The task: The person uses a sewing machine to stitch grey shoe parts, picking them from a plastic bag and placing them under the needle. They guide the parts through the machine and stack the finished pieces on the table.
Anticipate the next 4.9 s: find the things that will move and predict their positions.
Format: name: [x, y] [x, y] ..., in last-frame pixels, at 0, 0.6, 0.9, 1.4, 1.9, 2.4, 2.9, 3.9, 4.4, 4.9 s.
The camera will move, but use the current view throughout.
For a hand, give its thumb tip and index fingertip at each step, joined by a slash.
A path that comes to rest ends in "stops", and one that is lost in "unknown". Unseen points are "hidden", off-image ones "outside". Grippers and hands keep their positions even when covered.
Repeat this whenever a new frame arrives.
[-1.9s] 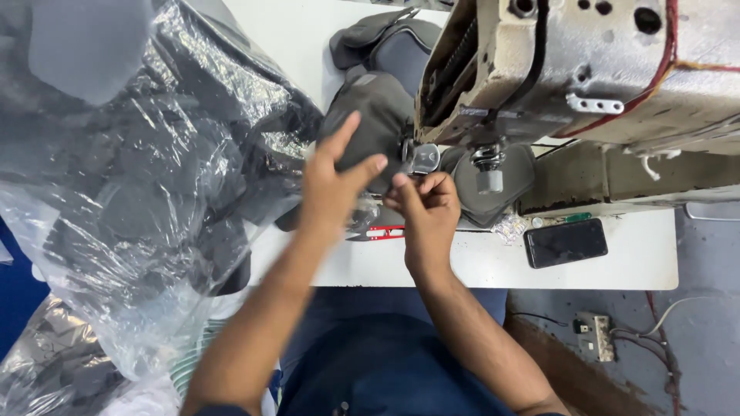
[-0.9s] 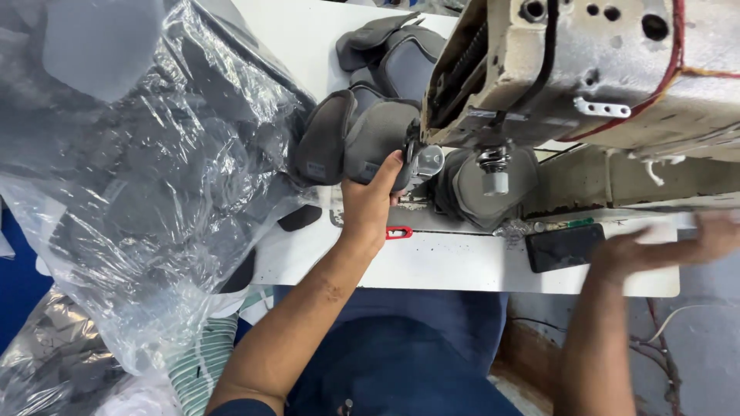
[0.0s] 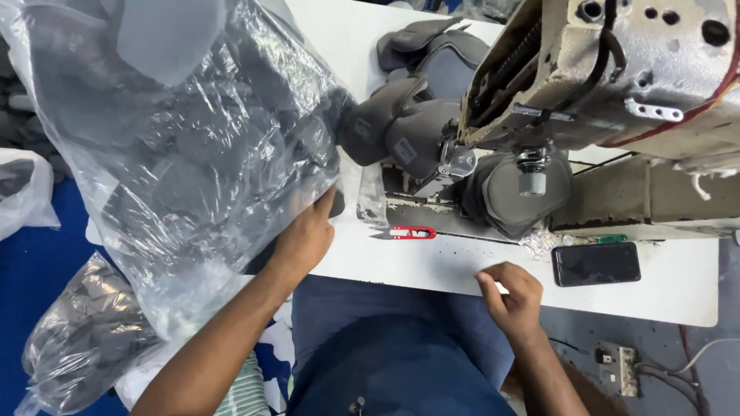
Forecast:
grey padded shoe part: [334, 203] [332, 199] [330, 195] [437, 237] [408, 241] [407, 225] [414, 229] [424, 199] [421, 160] [431, 116]
left hand: [327, 216]/[337, 189] [322, 219]/[328, 183] [331, 204]/[328, 180] [436, 310]/[427, 254] [391, 219]/[413, 190] [402, 216]/[426, 203] [394, 210]/[415, 222] [451, 249]/[441, 214] [433, 203]/[428, 169] [429, 167]/[436, 126]
right hand: [479, 271]/[482, 276] [440, 287]/[447, 291] [437, 278]/[445, 280] [439, 259]/[434, 237] [408, 300]/[414, 245] [416, 273]/[406, 252] [411, 282]/[414, 245] [449, 200]/[444, 191] [449, 192]/[468, 193] [444, 172]/[460, 190]

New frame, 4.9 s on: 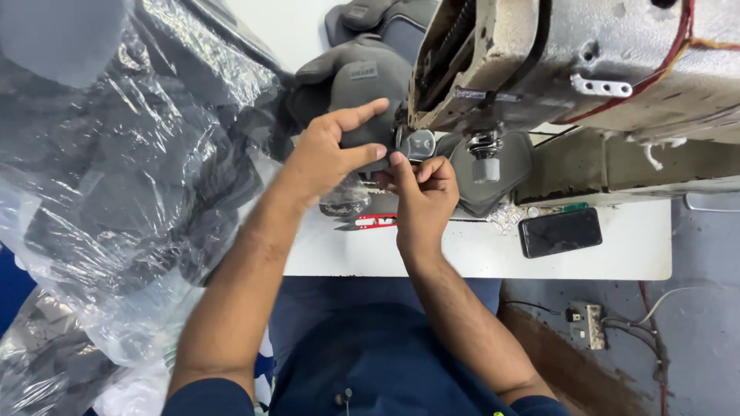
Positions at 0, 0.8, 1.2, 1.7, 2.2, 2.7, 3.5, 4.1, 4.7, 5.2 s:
grey padded shoe part: [370, 104] [341, 158] [362, 124] [354, 132] [353, 124] stops
grey padded shoe part: [222, 266] [222, 266] [222, 266] [222, 266] [218, 243] [355, 241] [409, 218] [373, 254] [373, 243] [369, 242]
left hand: [383, 156]/[387, 110] [374, 172]/[372, 168] [382, 136]/[383, 134] [363, 124]/[363, 131] [250, 248]/[215, 217] [334, 246]/[328, 217] [378, 268]/[371, 237] [352, 228]/[382, 194] [358, 226]/[375, 188] [359, 216]/[364, 178]
right hand: [400, 159]/[419, 177] [465, 191]/[483, 193] [680, 201]/[701, 199] [531, 232]/[533, 230] [439, 266]/[438, 269] [367, 265]/[368, 248] [432, 243]/[426, 238] [395, 277]/[381, 248] [390, 279]/[386, 235] [390, 281]/[368, 260]

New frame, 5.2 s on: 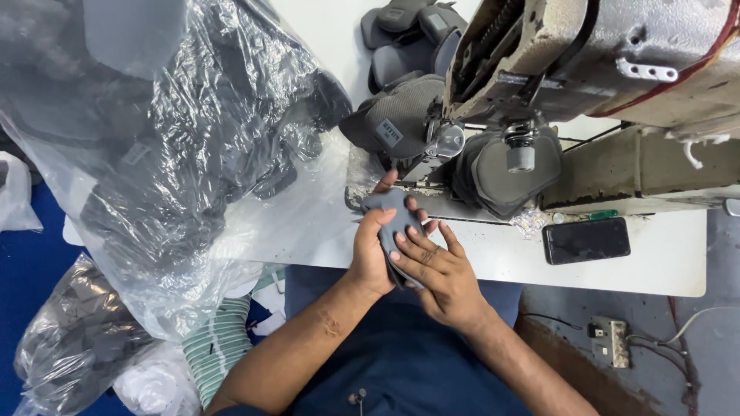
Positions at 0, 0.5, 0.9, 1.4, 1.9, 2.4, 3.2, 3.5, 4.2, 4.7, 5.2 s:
grey padded shoe part: [397, 235] [397, 222] [413, 196] [407, 161] [405, 113] [382, 137] [399, 124] [385, 117] [404, 113] stops
left hand: [387, 209]/[393, 173] [413, 244]/[397, 213] [436, 220]/[422, 188] [418, 180]/[410, 139] [407, 149]/[420, 96] [374, 149]/[356, 135] [413, 141]/[404, 137] [403, 110]/[401, 109] [284, 191]/[281, 191] [270, 184]/[221, 142] [260, 202]/[237, 181]
right hand: [413, 277]/[393, 253] [440, 238]/[427, 228] [441, 181]/[438, 175] [434, 149]/[440, 147] [427, 159]/[445, 173] [429, 152]/[447, 171] [655, 210]/[702, 208] [653, 241]/[666, 232] [447, 259]/[448, 263] [431, 273]/[432, 276] [427, 269]/[429, 271]

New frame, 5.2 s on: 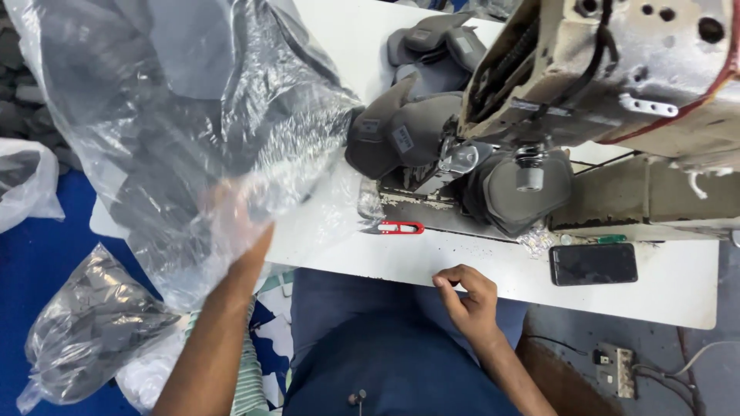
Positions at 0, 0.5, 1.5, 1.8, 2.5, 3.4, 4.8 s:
grey padded shoe part: hidden [407, 208] [406, 226] [403, 217] [419, 208] [414, 171] [410, 152]
left hand: [278, 205]/[258, 184] [420, 228]/[411, 176] [393, 193]/[410, 174] [388, 182]/[402, 163] [438, 239]/[434, 211] [415, 181]/[422, 144] [426, 169]/[423, 173]
right hand: [435, 278]/[437, 279] [406, 258]/[408, 230] [428, 246]/[414, 225] [432, 260]/[408, 236] [450, 226]/[445, 223] [437, 192]/[456, 199] [567, 205]/[588, 211]

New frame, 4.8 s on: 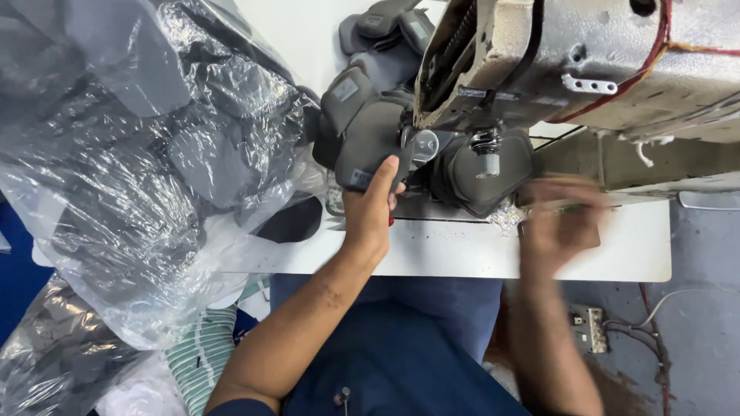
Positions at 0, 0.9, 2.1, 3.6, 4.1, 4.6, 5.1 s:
grey padded shoe part: [373, 144] [382, 128] [373, 129] stops
grey padded shoe part: [291, 221] [291, 221] [355, 239] [369, 229] [374, 219] [384, 192] [372, 155]
left hand: [392, 160]/[390, 164] [382, 116]/[364, 103] [358, 237]/[353, 212] [350, 190]/[365, 181] [396, 250]/[392, 227] [423, 217]/[399, 183] [384, 182]/[379, 143]
right hand: [535, 185]/[555, 190] [522, 239]/[517, 243] [411, 261]/[406, 244] [376, 280]/[372, 247] [409, 245]/[402, 249] [415, 171]/[419, 171] [407, 185]/[425, 188]

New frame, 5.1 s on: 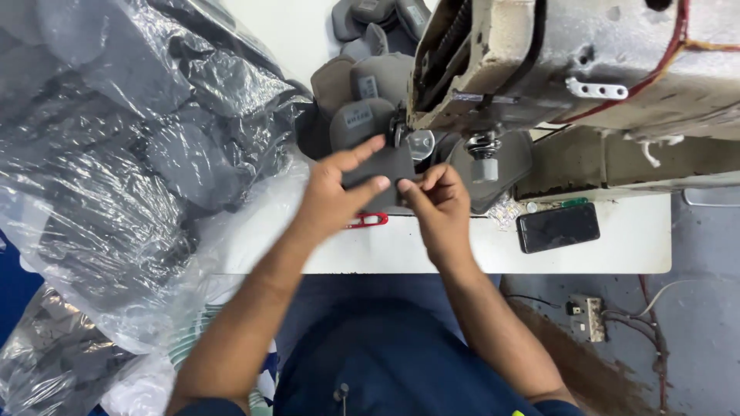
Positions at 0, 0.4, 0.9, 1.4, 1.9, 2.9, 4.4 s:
grey padded shoe part: [370, 150] [371, 106] [341, 136] [373, 146] [365, 133] [382, 130] [382, 130]
large clear plastic bag of parts: [139, 159] [139, 159] [139, 159] [139, 159] [139, 159] [117, 162] [124, 177]
left hand: [383, 178]/[377, 137] [379, 151]/[393, 98] [334, 147]/[300, 121] [385, 162]/[382, 160] [378, 143]/[360, 135] [202, 208]/[185, 191] [357, 206]/[372, 175]
right hand: [406, 182]/[425, 185] [399, 155]/[419, 174] [399, 153]/[419, 171] [520, 183]/[535, 191] [689, 218]/[695, 198] [476, 242]/[471, 240] [403, 271]/[382, 256]

